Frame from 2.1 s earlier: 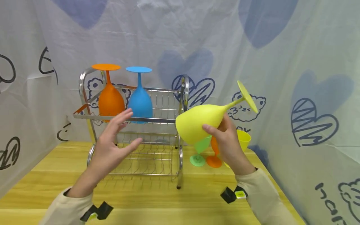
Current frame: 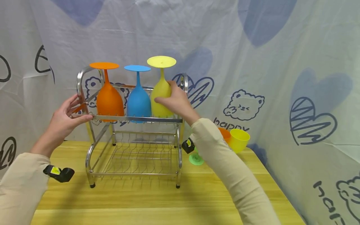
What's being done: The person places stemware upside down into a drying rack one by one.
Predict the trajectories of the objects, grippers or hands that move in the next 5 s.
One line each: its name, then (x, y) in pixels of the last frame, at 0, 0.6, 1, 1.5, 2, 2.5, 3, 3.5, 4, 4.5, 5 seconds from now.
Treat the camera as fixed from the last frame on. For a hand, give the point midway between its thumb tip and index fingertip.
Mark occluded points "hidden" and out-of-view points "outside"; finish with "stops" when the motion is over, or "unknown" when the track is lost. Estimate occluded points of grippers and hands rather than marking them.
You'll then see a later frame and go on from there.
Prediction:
bright yellow plastic goblet: (238, 143) (238, 143) (238, 143) (238, 143) (238, 143) (238, 143) (238, 143) (233, 142) (233, 142) (234, 145) (230, 148)
left hand: (89, 104) (89, 105) (88, 105) (89, 106) (88, 113) (97, 128) (114, 140) (123, 147) (126, 150) (132, 150) (141, 151)
right hand: (161, 91) (161, 100) (160, 103) (166, 93) (219, 98) (237, 122) (237, 130) (235, 138) (232, 140) (235, 145) (232, 150)

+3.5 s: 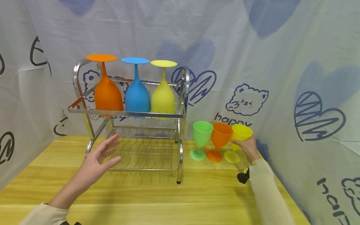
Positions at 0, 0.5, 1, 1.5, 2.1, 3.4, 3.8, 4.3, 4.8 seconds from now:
bright yellow plastic goblet: (238, 141) (238, 141) (240, 144) (237, 149) (223, 161) (197, 166) (195, 166) (196, 165) (193, 155)
left hand: (122, 143) (125, 146) (131, 147) (141, 148) (152, 153) (175, 161) (179, 161) (177, 160) (170, 156)
right hand: (237, 134) (234, 137) (237, 141) (233, 146) (219, 156) (191, 164) (189, 165) (190, 165) (200, 157)

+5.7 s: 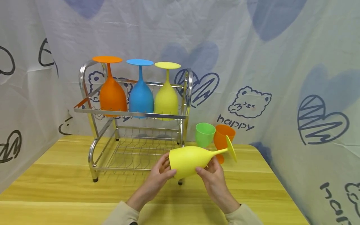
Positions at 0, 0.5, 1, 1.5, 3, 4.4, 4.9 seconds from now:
bright yellow plastic goblet: (197, 159) (194, 162) (178, 164) (161, 160) (115, 146) (120, 149) (120, 149)
left hand: (174, 157) (133, 149) (92, 144) (97, 145) (97, 145) (96, 147) (94, 151)
right hand: (196, 156) (192, 159) (177, 162) (161, 156) (118, 145) (128, 146) (143, 148)

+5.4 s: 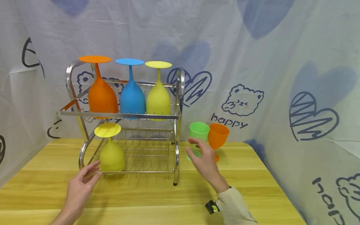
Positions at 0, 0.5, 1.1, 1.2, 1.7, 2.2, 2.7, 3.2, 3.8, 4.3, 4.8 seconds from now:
orange plastic goblet: (217, 139) (217, 139) (216, 140) (216, 139) (216, 140) (219, 144) (216, 150) (207, 157) (196, 166) (193, 170) (190, 164)
left hand: (104, 163) (127, 162) (139, 163) (140, 164) (152, 161) (151, 157) (156, 154) (163, 157) (175, 162) (178, 163) (172, 159)
right hand: (186, 142) (218, 129) (216, 135) (216, 136) (215, 138) (216, 142) (214, 148) (205, 156) (194, 165) (188, 169) (189, 168)

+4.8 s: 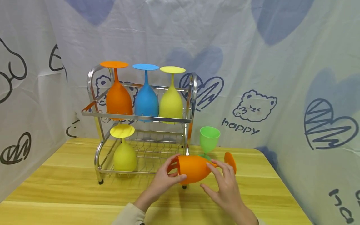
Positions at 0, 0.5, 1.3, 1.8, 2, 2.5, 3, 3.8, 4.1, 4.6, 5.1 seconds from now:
orange plastic goblet: (201, 167) (198, 161) (197, 163) (194, 161) (191, 161) (174, 159) (159, 158) (147, 155) stops
left hand: (183, 161) (177, 157) (178, 160) (159, 156) (137, 152) (94, 148) (101, 150) stops
right hand: (199, 171) (203, 167) (192, 161) (189, 160) (185, 160) (170, 158) (157, 155) (147, 154) (148, 154) (152, 153) (173, 154)

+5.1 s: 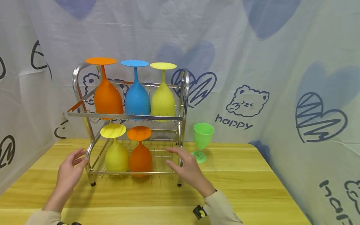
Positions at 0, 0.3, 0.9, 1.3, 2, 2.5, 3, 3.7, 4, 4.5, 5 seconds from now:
green plastic goblet: (202, 139) (202, 139) (202, 139) (200, 140) (200, 140) (201, 146) (200, 153) (197, 166) (197, 168) (192, 172) (191, 171)
left hand: (89, 150) (93, 151) (122, 155) (132, 159) (140, 159) (145, 159) (157, 163) (175, 164) (181, 166) (185, 166) (181, 163)
right hand: (166, 153) (195, 142) (208, 138) (203, 138) (202, 139) (203, 144) (203, 151) (200, 164) (198, 166) (195, 170) (195, 169)

